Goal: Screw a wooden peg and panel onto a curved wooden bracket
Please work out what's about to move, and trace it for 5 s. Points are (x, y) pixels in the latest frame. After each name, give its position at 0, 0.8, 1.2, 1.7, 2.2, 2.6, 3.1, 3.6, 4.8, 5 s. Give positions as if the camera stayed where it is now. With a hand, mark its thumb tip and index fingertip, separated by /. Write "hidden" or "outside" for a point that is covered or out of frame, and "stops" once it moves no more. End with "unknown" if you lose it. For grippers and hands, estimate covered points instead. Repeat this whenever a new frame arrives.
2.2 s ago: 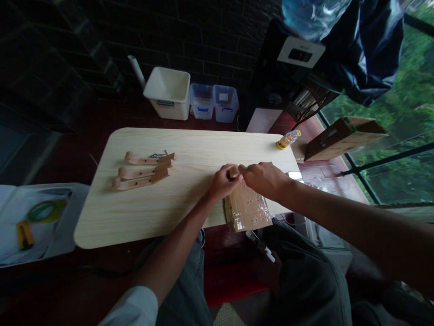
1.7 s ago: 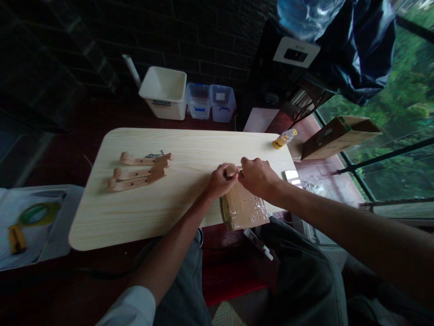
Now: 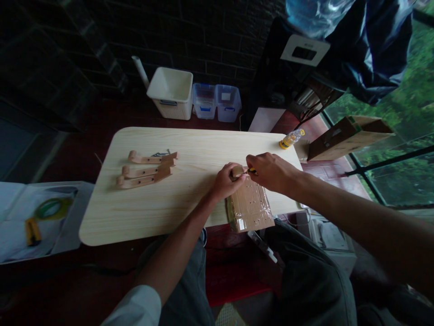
yellow and black screwdriver: (252, 170) (253, 171) (256, 172) (255, 173) (254, 165) (250, 158) (251, 156) (252, 155) (250, 165) (250, 165)
right hand: (252, 172)/(249, 170) (252, 172)/(253, 171) (254, 173)/(256, 171) (254, 175)/(255, 174) (251, 167)/(249, 164) (247, 160)/(246, 160) (247, 159)/(246, 159) (247, 159)/(248, 159) (253, 164)/(249, 166) (253, 165)/(250, 165)

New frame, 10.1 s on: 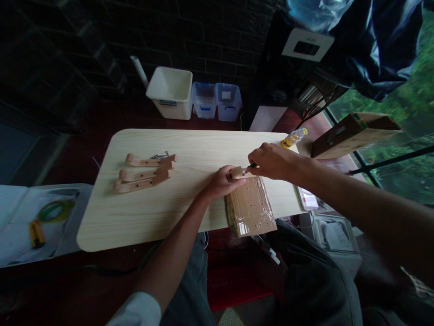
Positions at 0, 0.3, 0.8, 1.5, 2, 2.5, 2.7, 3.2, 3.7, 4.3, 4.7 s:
yellow and black screwdriver: (253, 166) (254, 166) (257, 168) (275, 190) (276, 228) (273, 225) (273, 226) (272, 231) (272, 217) (254, 169) (254, 162)
curved wooden hook bracket: (241, 173) (241, 173) (243, 174) (259, 179) (258, 208) (255, 204) (256, 204) (256, 216) (251, 195) (242, 170) (242, 173)
taped cardboard block: (250, 205) (250, 204) (251, 206) (246, 192) (249, 182) (245, 176) (245, 177) (247, 183) (242, 174) (254, 203) (255, 202)
left hand: (244, 181)/(241, 173) (243, 181)/(239, 170) (243, 185)/(237, 179) (241, 186)/(232, 164) (251, 202)/(240, 192) (249, 199)/(237, 189) (250, 200)/(236, 190) (251, 207)/(233, 199) (242, 190)/(222, 179) (242, 174)/(238, 164) (243, 182)/(238, 171)
right hand: (248, 169)/(252, 167) (250, 169)/(254, 167) (257, 171)/(253, 166) (278, 202)/(267, 187) (273, 233)/(277, 219) (266, 229)/(271, 215) (267, 229)/(271, 215) (268, 234)/(275, 224) (270, 224)/(267, 203) (255, 169)/(256, 167) (252, 164)/(254, 164)

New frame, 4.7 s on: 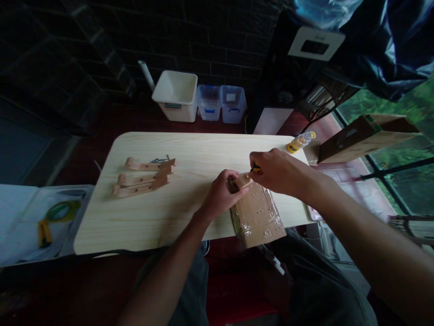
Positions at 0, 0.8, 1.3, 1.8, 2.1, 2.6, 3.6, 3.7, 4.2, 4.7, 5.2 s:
yellow and black screwdriver: (256, 169) (266, 184) (263, 186) (265, 190) (264, 185) (264, 180) (280, 182) (284, 183) (294, 185) (307, 181) (301, 180)
curved wooden hook bracket: (243, 180) (252, 174) (249, 172) (250, 173) (248, 172) (247, 174) (253, 174) (254, 174) (255, 172) stops
taped cardboard block: (257, 213) (255, 210) (253, 203) (248, 198) (247, 198) (250, 199) (254, 198) (255, 197) stops
left hand: (244, 189)/(240, 178) (243, 184)/(245, 175) (242, 186)/(245, 174) (243, 186)/(245, 173) (243, 187)/(244, 173) (241, 186)/(245, 173) (244, 184)/(248, 173) (245, 183)/(249, 173) (248, 176)/(251, 172) (250, 180)/(252, 172) (249, 180)/(251, 173)
right hand: (254, 172)/(257, 171) (252, 186)/(250, 179) (250, 183)/(244, 177) (252, 185)/(243, 176) (250, 182)/(243, 174) (251, 180)/(244, 175) (261, 178)/(257, 171) (264, 180)/(260, 173) (273, 181)/(273, 178) (286, 172)/(285, 169) (283, 171)/(283, 166)

